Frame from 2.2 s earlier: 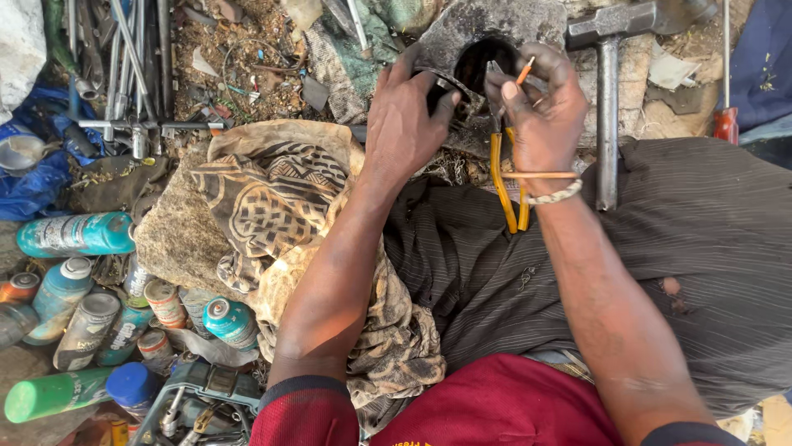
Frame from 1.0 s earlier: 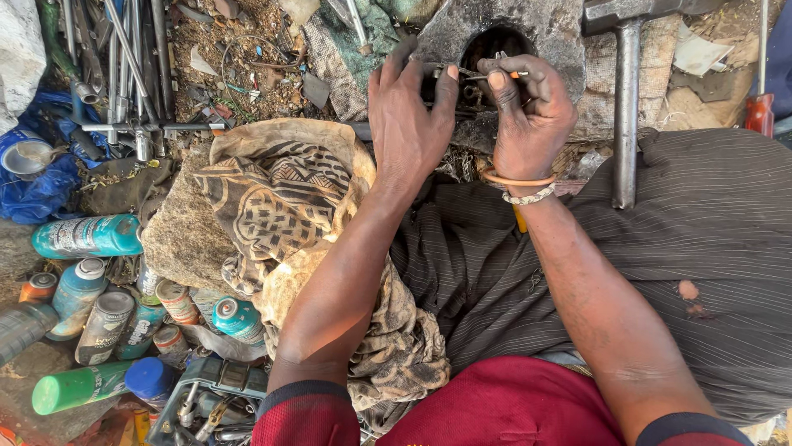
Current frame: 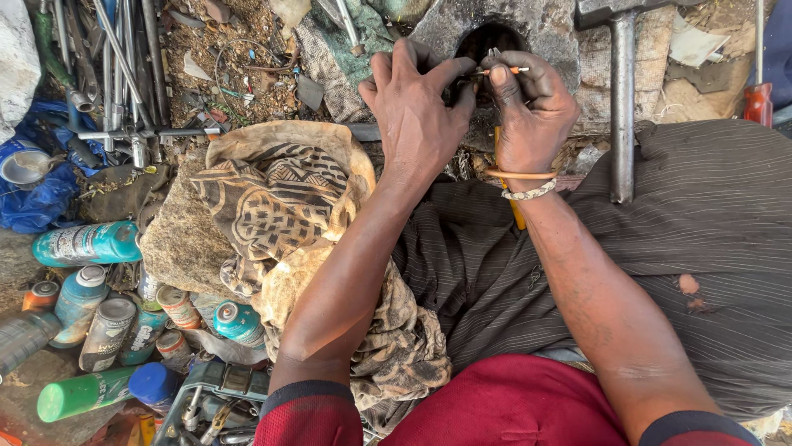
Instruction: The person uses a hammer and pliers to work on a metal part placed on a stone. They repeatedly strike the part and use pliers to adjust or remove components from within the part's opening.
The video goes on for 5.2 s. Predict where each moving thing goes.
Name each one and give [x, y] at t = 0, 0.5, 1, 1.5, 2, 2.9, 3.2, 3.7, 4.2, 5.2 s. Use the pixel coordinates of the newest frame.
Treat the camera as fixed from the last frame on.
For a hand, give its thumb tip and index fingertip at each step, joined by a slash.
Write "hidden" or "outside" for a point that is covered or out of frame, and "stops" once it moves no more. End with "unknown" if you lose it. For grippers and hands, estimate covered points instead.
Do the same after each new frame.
yellow-handled pliers: [500, 139] [500, 139] [504, 130] [565, 75] [566, 76] [518, 132] [508, 132] [512, 146] [499, 75] [506, 65]
thin orange-handled pin tool: [505, 71] [505, 73] [492, 80] [490, 79] [494, 83] [480, 83] [475, 82] [475, 73] [454, 75] [460, 75]
dark metal bracket part: [460, 87] [467, 88] [459, 90] [459, 95] [462, 92] [453, 90] [449, 91] [442, 94] [435, 97] [422, 90]
left hand: [469, 89]/[465, 61] [470, 84]/[469, 66] [476, 88]/[467, 72] [473, 88]/[470, 71] [465, 105]/[462, 56] [464, 92]/[462, 74] [461, 91]/[457, 74] [453, 87]/[449, 67] [441, 85]/[441, 64] [417, 82]/[412, 66]
right hand: [493, 69]/[502, 56] [493, 77]/[509, 54] [499, 182]/[533, 122] [526, 59]/[555, 50] [519, 72]/[558, 44] [493, 147]/[554, 91] [507, 140]/[577, 90] [496, 153]/[575, 104] [461, 80]/[526, 21] [478, 74]/[529, 9]

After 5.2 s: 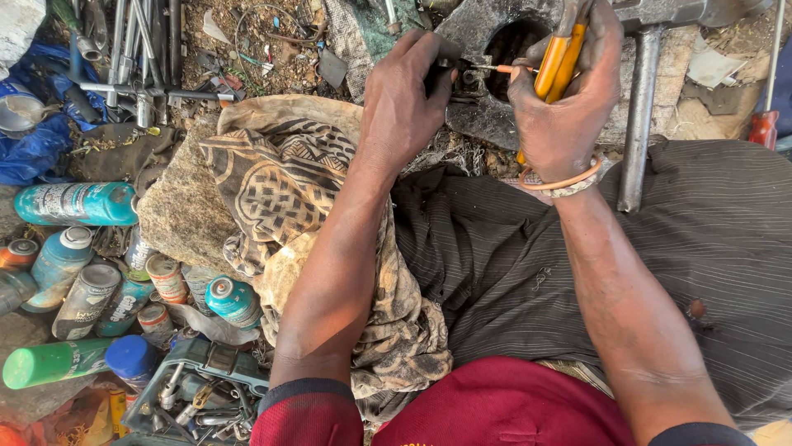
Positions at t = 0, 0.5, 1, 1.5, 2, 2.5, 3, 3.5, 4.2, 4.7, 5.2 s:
yellow-handled pliers: [558, 62] [553, 55] [548, 55] [547, 57] [539, 52] [563, 55] [568, 54] [567, 58] [565, 120] [564, 110] [564, 120]
thin orange-handled pin tool: [501, 68] [499, 66] [495, 65] [496, 62] [487, 61] [492, 61] [493, 61] [493, 63] [494, 64] [483, 52] [538, 69]
dark metal bracket part: [459, 79] [461, 79] [461, 76] [465, 75] [461, 71] [459, 74] [459, 74] [467, 78] hidden hidden [440, 76]
left hand: [455, 71]/[453, 54] [449, 70]/[450, 56] [450, 70]/[451, 57] [451, 70]/[453, 55] [482, 72]/[468, 32] [484, 69]/[470, 54] [487, 72]/[480, 44] [497, 72]/[500, 20] [491, 70]/[489, 48] [486, 61]/[485, 33] [532, 74]/[529, 52]
right hand: [518, 70]/[587, 8] [515, 63]/[574, 2] [507, 63]/[570, 7] [508, 59]/[568, 7] [495, 60]/[561, 2] [515, 47]/outside [520, 54]/[594, 5] [515, 58]/[599, 9] [523, 119]/[593, 61] [580, 120]/[690, 72] [551, 136]/[613, 88]

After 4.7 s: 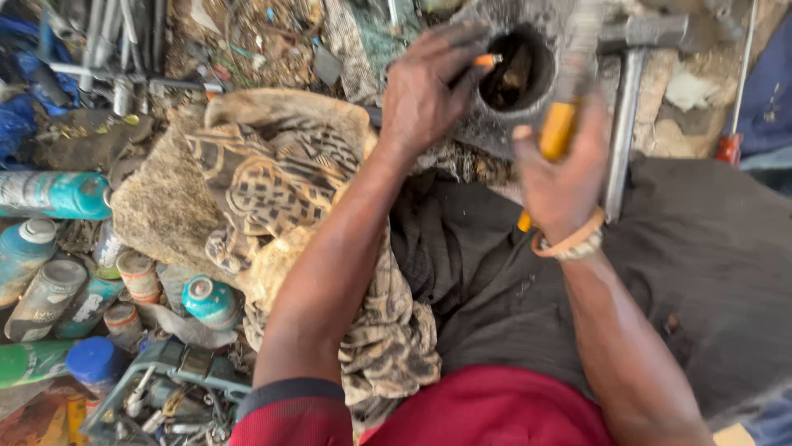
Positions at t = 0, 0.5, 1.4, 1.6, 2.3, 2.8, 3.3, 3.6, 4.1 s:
yellow-handled pliers: [561, 118] [560, 127] [710, 136] [567, 119] [536, 131] [722, 124] [536, 65] [524, 62] [563, 80]
thin orange-handled pin tool: [485, 61] [535, 80] [529, 69] [517, 64] [512, 69] [512, 58] [494, 70] [500, 72] [510, 76]
dark metal bracket part: hidden [442, 81] [434, 76] [428, 69] [420, 83] [417, 75] [405, 93] [401, 87] [422, 82]
left hand: [488, 69]/[488, 42] [529, 84]/[527, 64] [511, 82]/[515, 62] [507, 78]/[510, 58] [505, 73]/[506, 55] [495, 74]/[496, 56] [484, 67]/[488, 48] [477, 72]/[494, 33] [418, 93]/[453, 39]
right hand: [576, 127]/[674, 88] [548, 142]/[607, 99] [611, 131]/[720, 99] [554, 153]/[630, 98] [526, 147]/[570, 98] [603, 130]/[719, 98] [496, 75]/[560, 15] [491, 72]/[543, 23] [521, 83]/[577, 30]

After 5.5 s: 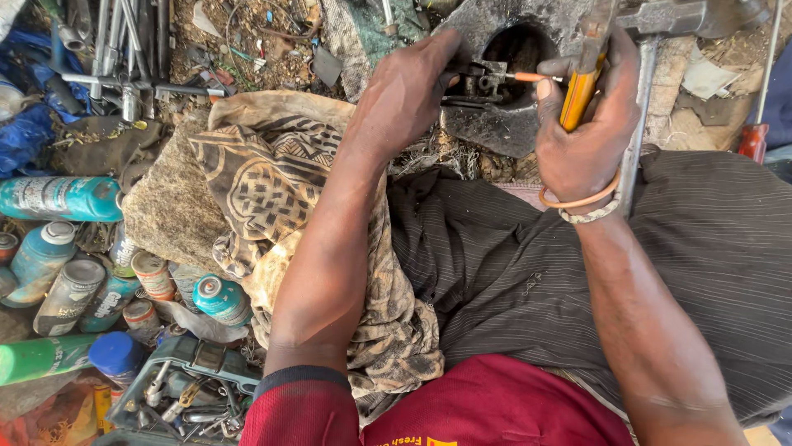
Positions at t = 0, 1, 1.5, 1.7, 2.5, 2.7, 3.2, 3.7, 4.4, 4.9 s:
yellow-handled pliers: [579, 93] [562, 154] [515, 60] [516, 61] [533, 134] [525, 135] [499, 118] [533, 145] [541, 148] [502, 155]
dark metal bracket part: [473, 82] [458, 89] [464, 93] [462, 87] [469, 89] [457, 88] [447, 80] [478, 74] [462, 101] [459, 84]
left hand: [442, 75]/[454, 54] [413, 76]/[421, 47] [434, 63]/[442, 57] [434, 68]/[440, 63] [456, 71]/[428, 91] [443, 91]/[416, 115] [451, 118]/[423, 17] [486, 118]/[488, 17] [425, 109]/[452, 30] [430, 99]/[442, 38]
right hand: [541, 80]/[605, 28] [530, 162]/[571, 117] [478, 74]/[511, 24] [484, 75]/[519, 18] [517, 166]/[534, 104] [497, 177]/[522, 109] [482, 158]/[502, 93] [501, 188]/[525, 131] [522, 197]/[540, 140] [511, 194]/[520, 154]

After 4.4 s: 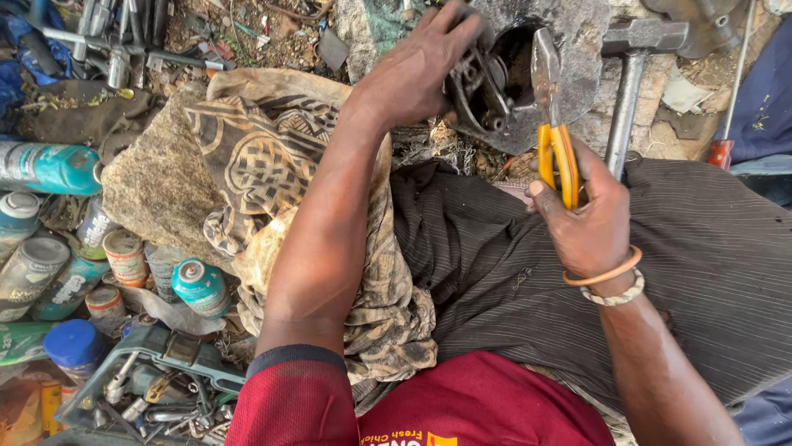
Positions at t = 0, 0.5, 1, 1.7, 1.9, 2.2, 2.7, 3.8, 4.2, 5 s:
yellow-handled pliers: [554, 139] [523, 142] [533, 137] [542, 127] [519, 139] [569, 131] [505, 133] [503, 145] [501, 128] [532, 138]
dark metal bracket part: [478, 89] [476, 72] [486, 54] [478, 53] [480, 51] [479, 55] [482, 44] [461, 61] [470, 43] [470, 60]
left hand: [438, 94]/[477, 16] [444, 84]/[467, 23] [473, 102]/[471, 11] [491, 36]/outside [489, 37]/outside [487, 31]/outside [484, 27]/outside [427, 73]/outside stops
right hand: [532, 185]/[554, 131] [521, 182]/[535, 143] [519, 188]/[534, 152] [519, 184]/[559, 124] [510, 187]/[530, 125] [518, 168]/[563, 115] [507, 170]/[538, 117] [496, 188]/[531, 140] [490, 176]/[515, 143] [516, 171]/[545, 141]

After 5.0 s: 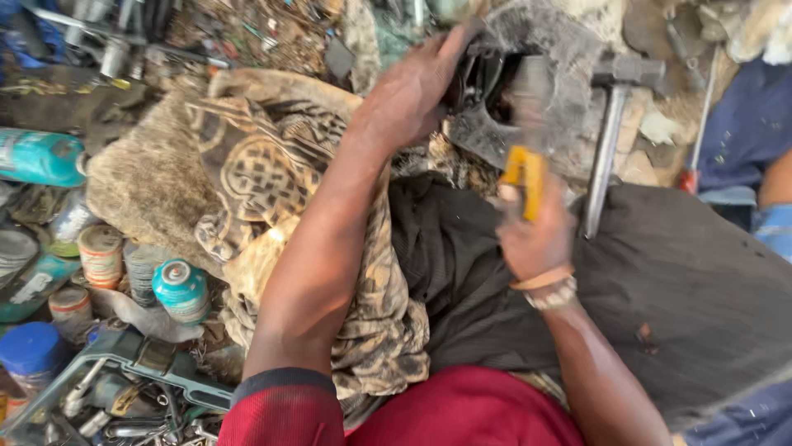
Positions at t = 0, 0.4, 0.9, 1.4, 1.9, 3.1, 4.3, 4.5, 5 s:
yellow-handled pliers: [526, 155] [551, 166] [648, 143] [641, 150] stops
dark metal bracket part: [476, 77] [472, 74] [484, 86] [490, 94] [495, 74] [546, 183] [621, 250] [633, 152] [592, 108]
left hand: [436, 86]/[478, 7] [433, 87]/outside [439, 107]/[486, 16] [487, 112]/[503, 24] [465, 99]/[478, 82] [582, 208]/[529, 160] [483, 172]/[527, 146] [451, 169]/[492, 137] [473, 181]/[477, 162]
right hand: [515, 185]/[544, 158] [529, 178]/[554, 164] [595, 173]/[619, 166] [495, 172]/[508, 164] [530, 172]/[527, 166] [607, 176]/[568, 159] [603, 260]/[684, 235] [588, 165]/[672, 141] [608, 143]/[611, 96]

